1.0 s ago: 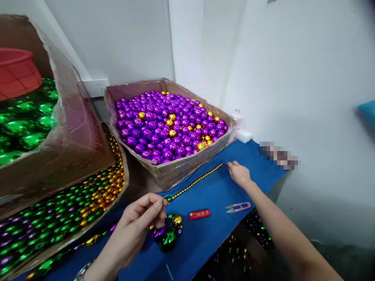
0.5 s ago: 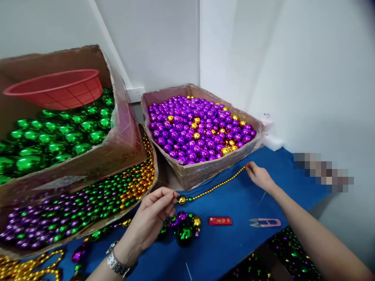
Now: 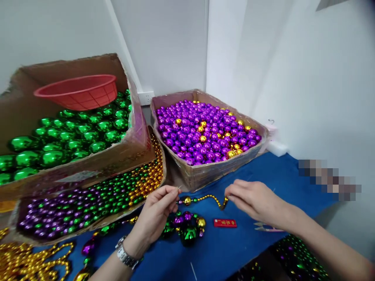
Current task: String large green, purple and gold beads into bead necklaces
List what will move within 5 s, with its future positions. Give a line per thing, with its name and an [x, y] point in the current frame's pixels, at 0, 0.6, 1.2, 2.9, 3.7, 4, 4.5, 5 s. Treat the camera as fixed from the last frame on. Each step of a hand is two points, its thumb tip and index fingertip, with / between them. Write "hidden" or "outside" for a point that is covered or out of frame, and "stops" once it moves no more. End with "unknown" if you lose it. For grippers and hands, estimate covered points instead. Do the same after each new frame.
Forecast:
green, purple and gold bead necklace: [190, 216] [185, 230] [182, 230] [201, 252] [184, 233] [184, 231] [185, 228] [183, 227]
left hand: [179, 191]/[181, 195] [196, 209]/[196, 215] [190, 207]/[191, 214] [214, 232]/[207, 243] [187, 207]/[188, 210] [186, 217]/[193, 212] [181, 219]/[193, 210] [185, 212]/[189, 198]
right hand: [231, 196]/[227, 198] [196, 203]/[184, 201] [206, 199]/[206, 206] [117, 216]/[125, 219] [197, 219]/[196, 223] [196, 207]/[191, 208] [191, 208]/[190, 217] [193, 227]/[195, 232]

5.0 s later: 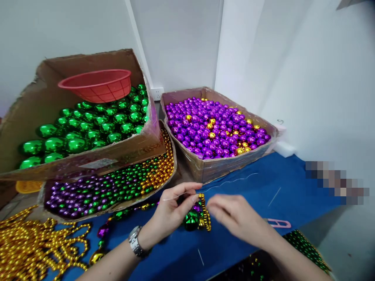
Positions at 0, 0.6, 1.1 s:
left hand: [199, 198]/[203, 186] [194, 201]/[203, 187] [184, 202]/[186, 204]
right hand: [206, 212]/[207, 217] [202, 203]/[202, 212] [207, 199]/[205, 207]

